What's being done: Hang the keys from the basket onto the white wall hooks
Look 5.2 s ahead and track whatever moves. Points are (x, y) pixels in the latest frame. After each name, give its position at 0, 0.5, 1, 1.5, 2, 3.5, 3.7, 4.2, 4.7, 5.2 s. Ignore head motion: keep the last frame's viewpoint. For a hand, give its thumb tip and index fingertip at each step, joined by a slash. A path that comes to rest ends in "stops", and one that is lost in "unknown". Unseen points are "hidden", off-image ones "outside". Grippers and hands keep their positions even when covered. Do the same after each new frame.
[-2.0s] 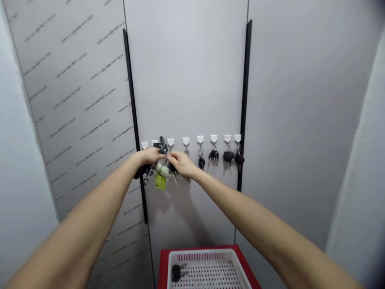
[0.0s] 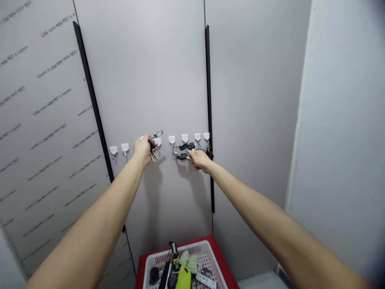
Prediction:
black car keys with metal clip: (171, 155) (173, 161) (171, 142) (190, 227) hidden hidden hidden hidden hidden hidden
small black-headed keys on ring: (182, 155) (183, 145) (175, 140) (192, 231) hidden hidden hidden hidden hidden hidden
bunch of black and silver keys: (188, 146) (193, 144) (181, 127) (189, 210) hidden hidden hidden hidden hidden hidden
round black-headed key set: (209, 154) (209, 154) (209, 154) (209, 154) (210, 153) (197, 243) hidden hidden hidden hidden
right hand: (188, 150)/(189, 157) (194, 147)/(194, 153) (183, 133)/(187, 136) (194, 215)/(198, 220) (211, 155)/(214, 150) (194, 237)/(192, 240) (187, 234)/(191, 249) (184, 188)/(184, 212) (173, 228)/(178, 253) (174, 253)/(178, 258)

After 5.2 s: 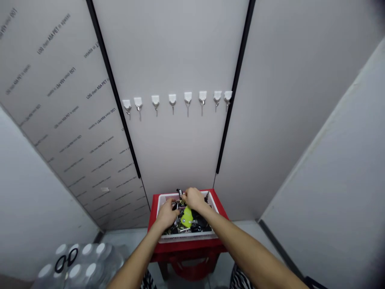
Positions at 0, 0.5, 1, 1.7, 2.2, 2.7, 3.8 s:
black key fob with brown strap: (175, 206) (170, 202) (172, 206) (137, 147) (135, 146) (137, 146) (135, 143)
left hand: (178, 211)/(177, 201) (170, 194)/(173, 188) (174, 193)/(175, 195) (134, 131)/(137, 133) (131, 131)/(133, 135) (134, 137)/(135, 138) (175, 198)/(175, 192)
right hand: (183, 195)/(186, 199) (177, 200)/(171, 196) (172, 182)/(175, 183) (127, 122)/(128, 119) (128, 123)/(129, 121) (128, 126)/(131, 129) (174, 187)/(171, 185)

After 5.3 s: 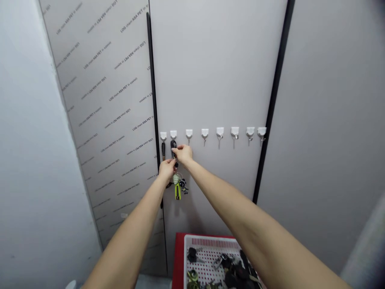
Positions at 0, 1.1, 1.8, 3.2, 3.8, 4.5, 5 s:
silver key bunch with metal clip: (221, 262) (228, 264) (218, 237) (193, 160) stops
black car keys with metal clip: hidden hidden hidden hidden outside (217, 247) (218, 243)
left hand: (176, 160)/(178, 161) (217, 270)/(218, 264) (207, 217)/(206, 210) (208, 243)/(210, 234) outside (219, 248)/(215, 244) (224, 255)/(220, 250)
right hand: (172, 149)/(175, 149) (230, 269)/(224, 259) (217, 225)/(214, 230) (225, 242)/(221, 240) outside/(237, 285) (234, 249)/(231, 251) (226, 238)/(224, 235)

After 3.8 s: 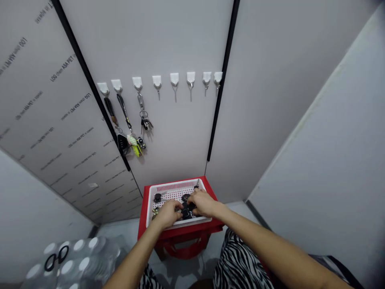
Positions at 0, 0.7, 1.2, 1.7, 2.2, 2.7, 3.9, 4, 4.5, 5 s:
black car keys with metal clip: (186, 211) (177, 187) (176, 185) (175, 183) (176, 162) (168, 143) (165, 116) (164, 115) (161, 113) (161, 113)
left hand: (180, 215)/(183, 211) (172, 187)/(170, 186) (174, 191)/(172, 188) (169, 189)/(171, 187) (168, 169)/(170, 163) (164, 140)/(167, 138) (158, 115)/(155, 107) (157, 123)/(153, 115) (176, 198)/(179, 192) (176, 197)/(178, 194)
right hand: (194, 214)/(188, 206) (186, 185)/(184, 187) (177, 179)/(178, 177) (174, 182)/(175, 179) (168, 155)/(171, 150) (166, 129)/(166, 124) (159, 99)/(161, 97) (160, 103)/(162, 101) (193, 190)/(188, 191) (187, 198)/(184, 196)

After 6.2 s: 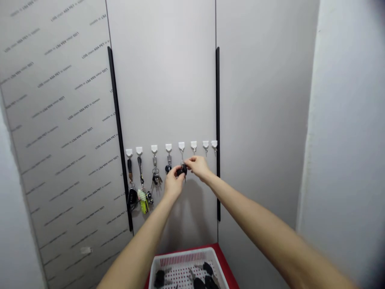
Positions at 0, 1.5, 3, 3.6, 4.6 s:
small black-headed keys on ring: hidden outside (195, 161) stops
bunch of black and silver keys: hidden hidden (211, 264) (208, 270) (209, 255)
left hand: (183, 174)/(182, 167) outside/(195, 279) (196, 167)/(196, 159) (197, 281)/(200, 270) (204, 251)/(203, 245)
right hand: (185, 162)/(185, 165) outside/(200, 287) (198, 154)/(197, 155) (215, 275)/(211, 272) (204, 245)/(201, 243)

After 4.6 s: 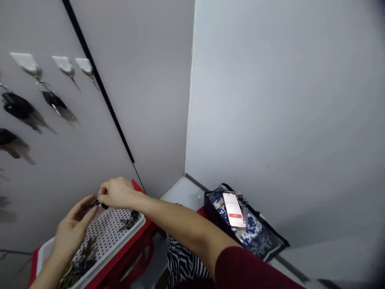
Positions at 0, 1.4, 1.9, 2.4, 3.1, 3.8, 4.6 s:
bunch of black and silver keys: (99, 203) (80, 93) (83, 96) stops
round black-headed key set: (131, 219) (131, 219) (129, 222) (125, 222) (108, 113) (101, 102) (101, 102)
left hand: (96, 202)/(96, 198) (83, 146)/(84, 132) unknown
right hand: (96, 197)/(96, 196) (89, 106)/(87, 104) (130, 219)/(130, 218) (121, 209)/(119, 214) (92, 89)/(92, 90) (78, 133)/(76, 123) outside

